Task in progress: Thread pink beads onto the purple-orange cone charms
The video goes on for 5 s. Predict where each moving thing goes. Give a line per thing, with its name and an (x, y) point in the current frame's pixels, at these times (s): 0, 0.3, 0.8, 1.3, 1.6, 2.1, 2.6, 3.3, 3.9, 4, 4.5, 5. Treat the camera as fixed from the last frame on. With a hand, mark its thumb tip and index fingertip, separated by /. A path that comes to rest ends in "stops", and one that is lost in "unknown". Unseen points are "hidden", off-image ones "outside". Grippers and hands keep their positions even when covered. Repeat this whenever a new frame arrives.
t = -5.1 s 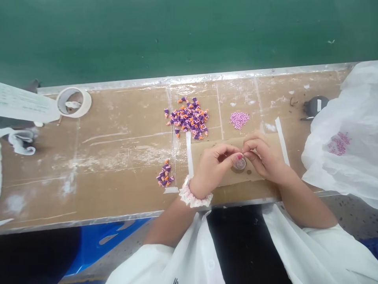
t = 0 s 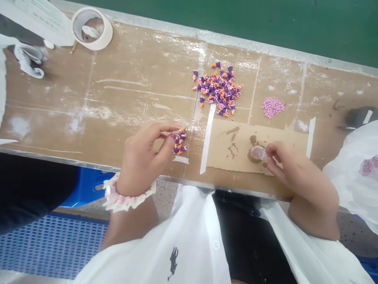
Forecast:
purple-orange cone charm: hidden hidden hidden hidden (235, 135) (282, 154) (284, 158) (281, 160) hidden hidden hidden hidden
left hand: (172, 136)/(179, 131) (162, 135)/(168, 131) (177, 135)/(179, 136) (171, 129)/(177, 133) (240, 127)/(227, 137) (293, 152)/(273, 149) (296, 156)/(274, 146) (291, 159)/(275, 151) (234, 102)/(229, 89) (238, 107)/(233, 95) (262, 135)/(263, 134) (297, 155)/(279, 157)
right hand: (271, 159)/(267, 158) (276, 159)/(275, 158) (279, 159)/(283, 166) (280, 156)/(286, 164) (282, 159)/(296, 165) (290, 160)/(310, 168) (287, 164)/(306, 170) (284, 164)/(295, 171) (272, 123)/(267, 123) (272, 122)/(266, 124) (277, 123)/(275, 129) (282, 153)/(288, 152)

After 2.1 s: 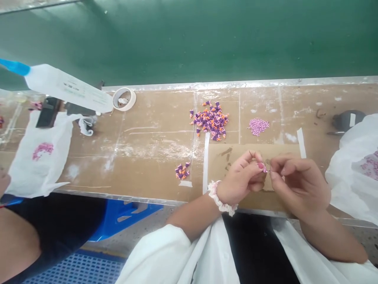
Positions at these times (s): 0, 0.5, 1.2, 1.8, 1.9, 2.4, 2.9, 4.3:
left hand: (270, 166)/(259, 164) (273, 170)/(259, 161) (271, 172)/(262, 166) (221, 130)/(216, 120) (223, 133)/(219, 125) (245, 154)/(248, 152) (272, 169)/(264, 171) (264, 170)/(268, 177)
right hand: (274, 174)/(286, 180) (273, 177)/(285, 182) (272, 177)/(279, 183) (262, 139)/(258, 139) (262, 138)/(258, 140) (265, 138)/(265, 144) (266, 167)/(266, 167) (271, 172)/(279, 174)

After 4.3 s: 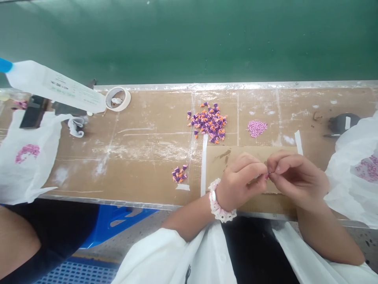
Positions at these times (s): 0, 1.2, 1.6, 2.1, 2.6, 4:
purple-orange cone charm: hidden hidden hidden hidden (202, 158) (259, 178)
left hand: (264, 174)/(268, 181) (241, 151)/(243, 156) (199, 159)/(203, 157) (184, 172)/(184, 174) (201, 162)/(201, 164) (261, 173)/(253, 173)
right hand: (270, 176)/(279, 178) (260, 175)/(260, 180) (267, 178)/(268, 177) unknown

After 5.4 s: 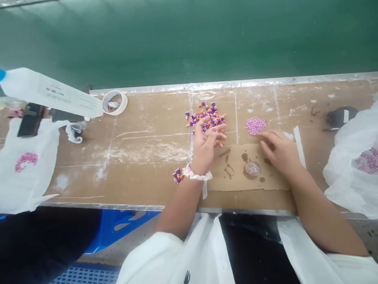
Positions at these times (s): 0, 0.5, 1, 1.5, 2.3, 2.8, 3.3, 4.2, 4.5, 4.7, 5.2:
purple-orange cone charm: hidden hidden hidden hidden hidden hidden hidden (255, 161) (246, 155) (238, 152) (239, 155)
left hand: (220, 128)/(211, 122) (224, 139)/(220, 134) (229, 142)/(226, 138) (260, 161)/(259, 163) (258, 165)/(256, 170) (209, 164)/(211, 162) (182, 170)/(179, 177) (256, 164)/(256, 162) (247, 153)/(242, 157) (239, 149)/(234, 150) (240, 151)/(237, 151)
right hand: (263, 141)/(257, 138) (259, 139)/(255, 141) (261, 138)/(258, 142) (262, 160)/(262, 162) (261, 167)/(266, 167) (268, 176)/(276, 176) (265, 169)/(271, 176) (262, 172)/(270, 174) (271, 163)/(279, 167) (265, 170)/(264, 171) (262, 170)/(262, 174)

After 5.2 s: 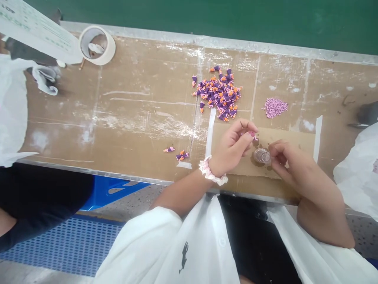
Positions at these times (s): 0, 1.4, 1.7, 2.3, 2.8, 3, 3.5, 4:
purple-orange cone charm: (256, 138) (276, 164) (275, 166) (276, 161) hidden hidden hidden hidden
small pink bead: hidden hidden hidden hidden hidden hidden (281, 125) (275, 147)
left hand: (258, 133)/(253, 134) (277, 160)/(276, 150) (275, 162)/(273, 154) (279, 156)/(274, 151) (242, 106)/(237, 96) (249, 115)/(246, 115) (267, 136)/(262, 137) (283, 149)/(273, 153)
right hand: (274, 159)/(275, 163) (278, 169)/(297, 182) (278, 170)/(295, 183) (277, 166)/(293, 177) (277, 126)/(271, 122) (275, 124)/(268, 123) (283, 126)/(280, 130) (276, 149)/(275, 150)

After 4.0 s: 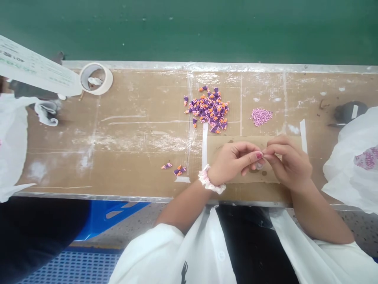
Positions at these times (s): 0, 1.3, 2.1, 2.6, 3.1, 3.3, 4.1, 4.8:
purple-orange cone charm: (167, 166) (167, 166) (167, 166) (167, 166) (168, 161) (202, 160) (274, 165) (275, 166)
left hand: (268, 156)/(262, 159) (255, 149)/(256, 151) (251, 144)/(250, 148) (169, 161)/(170, 161) (168, 163)/(171, 164) (202, 163)/(203, 162) (277, 161)/(265, 160) (278, 161)/(266, 158)
right hand: (265, 155)/(263, 156) (274, 163)/(280, 168) (267, 168)/(268, 174) (269, 174)/(273, 176) unknown

